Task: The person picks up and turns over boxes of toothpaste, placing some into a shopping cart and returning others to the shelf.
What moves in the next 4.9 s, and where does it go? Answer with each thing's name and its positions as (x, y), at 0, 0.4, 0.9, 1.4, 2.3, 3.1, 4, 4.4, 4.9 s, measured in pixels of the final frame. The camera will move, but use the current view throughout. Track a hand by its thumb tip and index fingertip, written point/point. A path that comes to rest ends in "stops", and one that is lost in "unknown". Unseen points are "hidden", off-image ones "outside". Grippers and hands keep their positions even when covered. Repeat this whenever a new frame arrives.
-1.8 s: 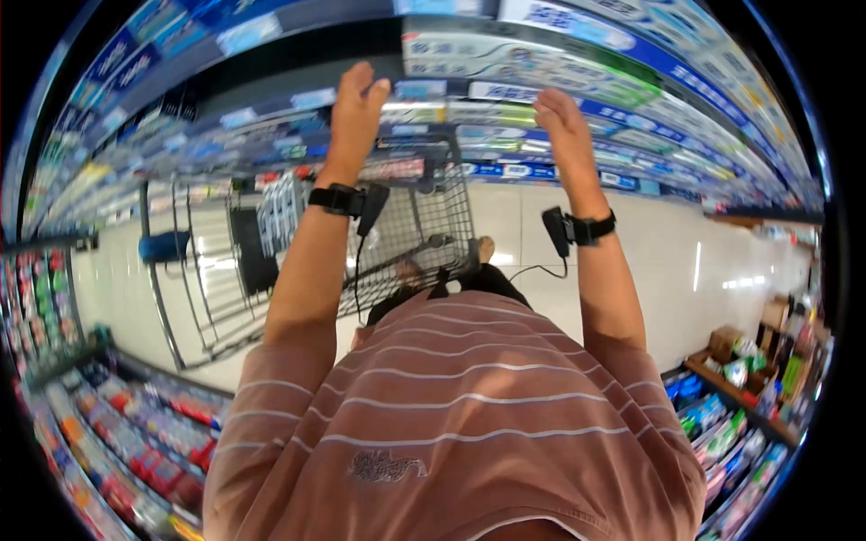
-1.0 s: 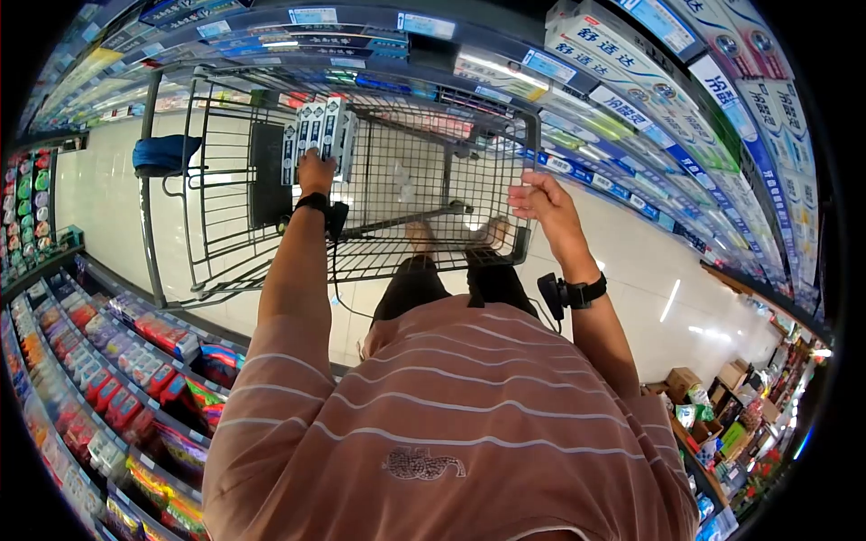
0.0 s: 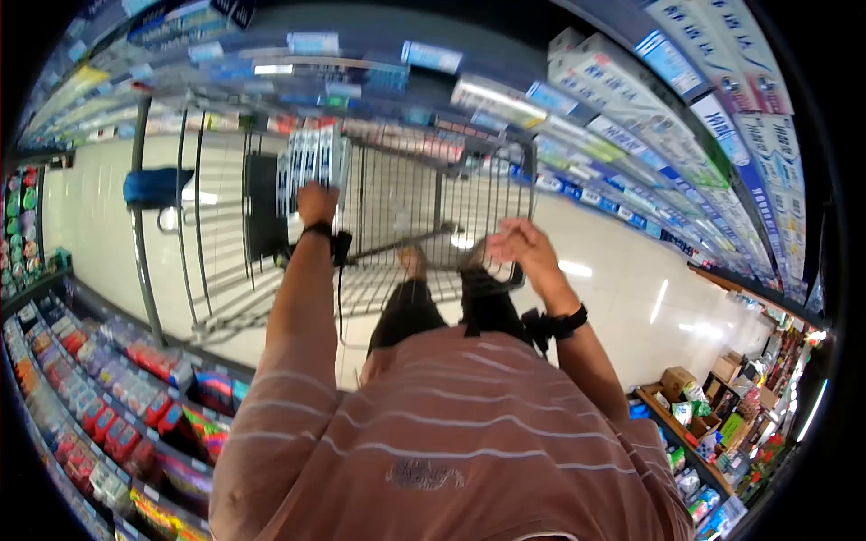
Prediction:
white and navy toothpaste box: (326, 157) (352, 179) (432, 192) (450, 188) (462, 177) (456, 198) (453, 191) (454, 191) (464, 194)
left hand: (335, 191)/(320, 192) (338, 201)/(347, 206) (424, 241)/(420, 240) (455, 249)/(450, 242) (389, 197)/(387, 176) (391, 183)/(398, 168) (382, 180)/(387, 169) (386, 172)/(391, 164) (396, 168)/(398, 186)
right hand: (507, 232)/(499, 225) (489, 219)/(478, 210) (434, 218)/(441, 188) (464, 210)/(460, 188) (497, 188)/(469, 171) (522, 181)/(476, 189) (526, 184)/(479, 190) (530, 179)/(486, 187) (534, 180)/(495, 198)

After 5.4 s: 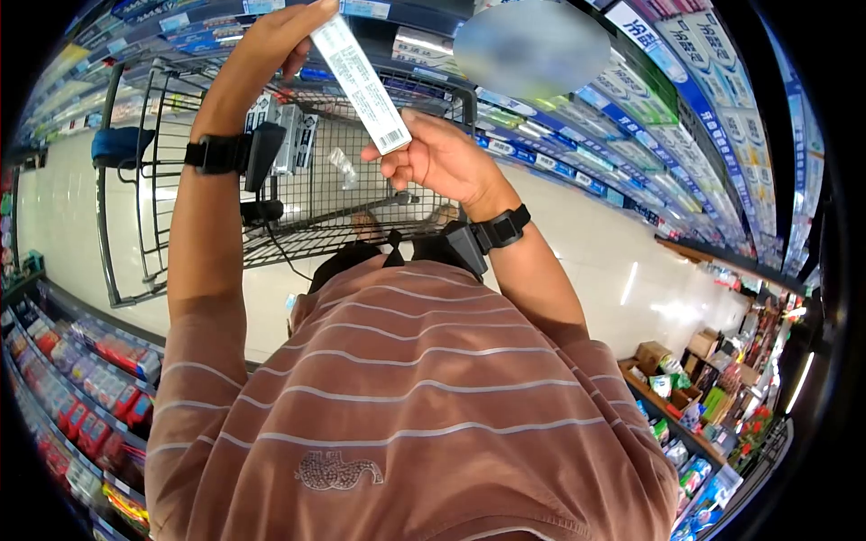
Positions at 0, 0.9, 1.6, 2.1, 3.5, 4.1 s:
white and navy toothpaste box: (360, 83) (368, 83) (409, 104) (425, 104) outside outside
left hand: (327, 6)/(320, 43) (349, 6)/(336, 38) (367, 42)/(369, 16) (376, 43)/(383, 14) outside outside
right hand: (414, 107)/(373, 120) (412, 102)/(375, 116) (445, 111)/(403, 123) (460, 114)/(419, 122) (477, 37)/(488, 19) (471, 93)/(472, 74)

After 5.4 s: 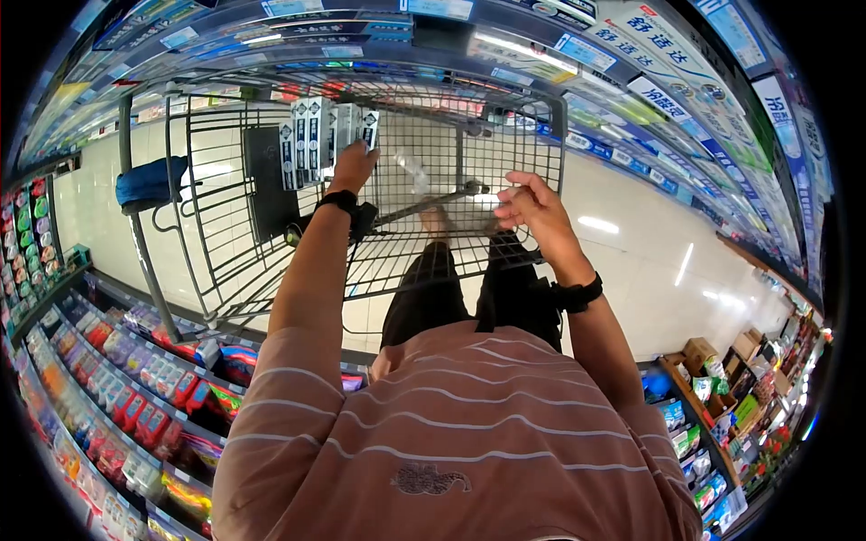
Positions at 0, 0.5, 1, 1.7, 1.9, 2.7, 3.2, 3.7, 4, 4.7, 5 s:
white and navy toothpaste box: (369, 131) (372, 127) (371, 128) (387, 138) (393, 149) (528, 183) (606, 269) (661, 322) (670, 332) (574, 308) (466, 260)
left hand: (377, 152)/(364, 145) (389, 148)/(370, 142) (383, 148)/(364, 146) (391, 138)/(371, 136) (399, 143)/(383, 144) (468, 146)/(464, 150) (481, 197)/(482, 205) (545, 272)/(515, 193) (567, 294)/(539, 215) (396, 207)/(402, 225) (313, 179)/(334, 202)
right hand: (516, 191)/(507, 177) (500, 191)/(493, 186) (502, 200)/(493, 195) (501, 209)/(491, 207) (506, 208)/(496, 205) (560, 207)/(557, 170) (639, 245)/(603, 205) (665, 251)/(628, 207) (670, 252)/(632, 208) (622, 233)/(587, 244) (558, 202)/(530, 218)

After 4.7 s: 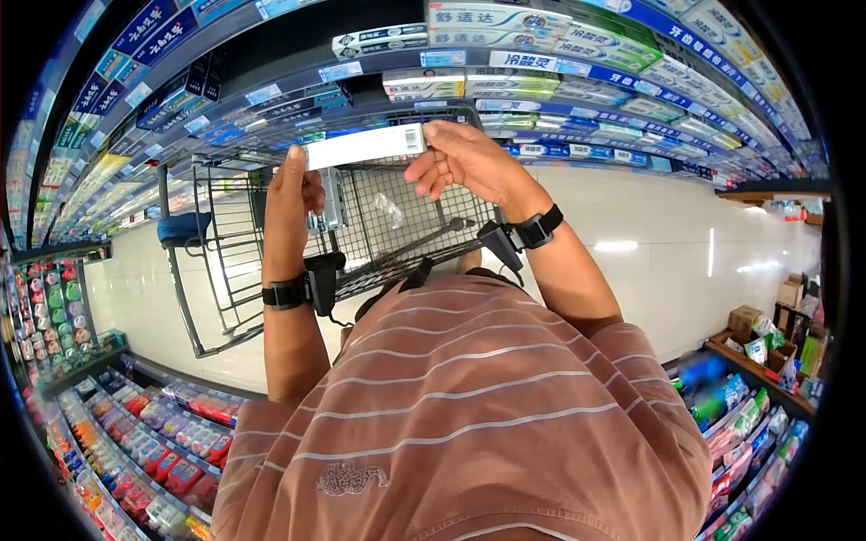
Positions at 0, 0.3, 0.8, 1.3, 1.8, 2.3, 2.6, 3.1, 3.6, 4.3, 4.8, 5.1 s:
white and navy toothpaste box: (364, 146) (316, 151) (307, 148) (332, 141) (347, 131) (365, 131) (384, 119) (380, 69) (375, 40) (375, 35) (375, 26) (377, 24)
left hand: (294, 150)/(316, 178) (264, 153)/(284, 178) (261, 149)/(279, 174) (278, 139)/(294, 165) (286, 129)/(303, 160) (307, 125)/(322, 144) (336, 123)/(340, 117) (333, 88)/(337, 75) (337, 60)/(333, 44) (337, 64)/(331, 44) (336, 52)/(333, 33) (337, 52)/(332, 35)
right hand: (431, 123)/(424, 146) (386, 129)/(384, 149) (373, 132)/(363, 150) (402, 127)/(391, 146) (417, 120)/(409, 137) (435, 111)/(415, 130) (437, 115)/(433, 111) (436, 73)/(436, 53) (422, 61)/(434, 44) (420, 66)/(431, 48) (415, 59)/(427, 42) (421, 71)/(430, 56)

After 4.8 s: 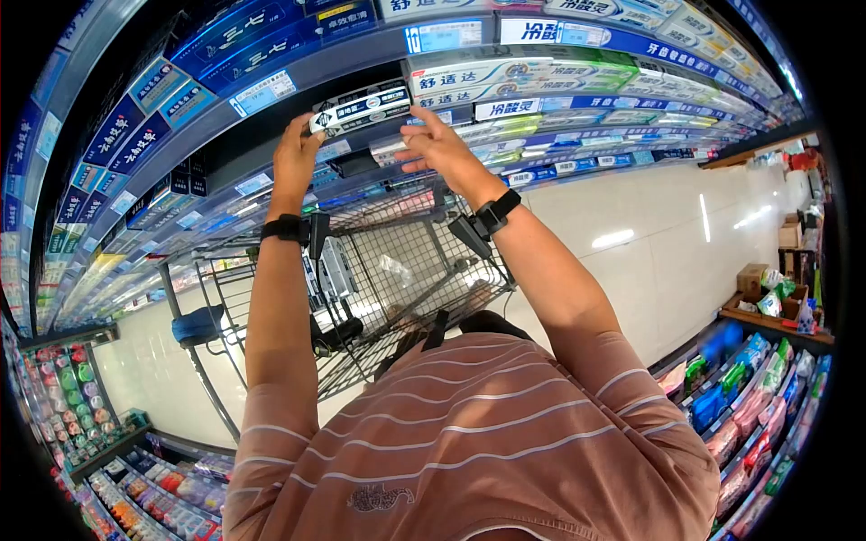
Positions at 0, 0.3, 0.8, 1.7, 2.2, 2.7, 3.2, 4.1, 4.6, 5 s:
white and navy toothpaste box: hidden hidden (305, 273) (308, 267) (310, 264) (312, 264) (336, 235) (381, 258) (375, 240) (374, 236)
left hand: (322, 135)/(313, 114) (322, 134)/(313, 116) (270, 222)/(265, 221) (327, 288)/(312, 293) (328, 284)/(314, 291) (317, 294)/(328, 297) (368, 280)/(361, 281) (321, 245)/(329, 224) (310, 237)/(332, 250) (318, 243)/(328, 232)
right hand: (408, 137)/(412, 111) (416, 149)/(418, 126) (443, 205)/(438, 196) (424, 263)/(420, 258) (411, 271)/(408, 268) (373, 268)/(372, 259) (342, 262)/(344, 228) (414, 219)/(390, 238) (428, 204)/(414, 215) (430, 211)/(419, 209)

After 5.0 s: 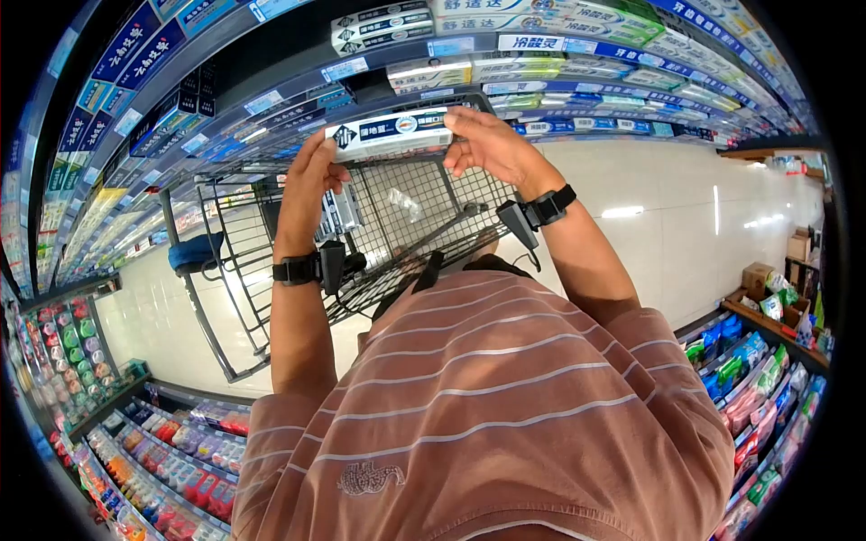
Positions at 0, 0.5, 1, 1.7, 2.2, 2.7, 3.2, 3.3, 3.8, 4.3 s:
white and navy toothpaste box: (388, 134) (396, 132) (410, 90) (383, 33) (383, 28) (380, 9) (391, 3) (392, 4) (383, 7) (374, 14)
left hand: (328, 142)/(339, 138) (350, 155)/(347, 127) (365, 115)/(359, 93) (345, 58)/(337, 37) (343, 50)/(335, 30) (344, 49)/(334, 29) (403, 5)/outside (404, 8)/outside (400, 6)/outside (416, 13)/(421, 0)
right hand: (449, 118)/(437, 121) (453, 127)/(441, 107) (470, 92)/(462, 69) (486, 111)/(480, 93) (478, 117)/(471, 103) (479, 124)/(472, 112) (480, 132)/(472, 117) (482, 137)/(475, 123) (469, 141)/(461, 129) (473, 146)/(466, 132)

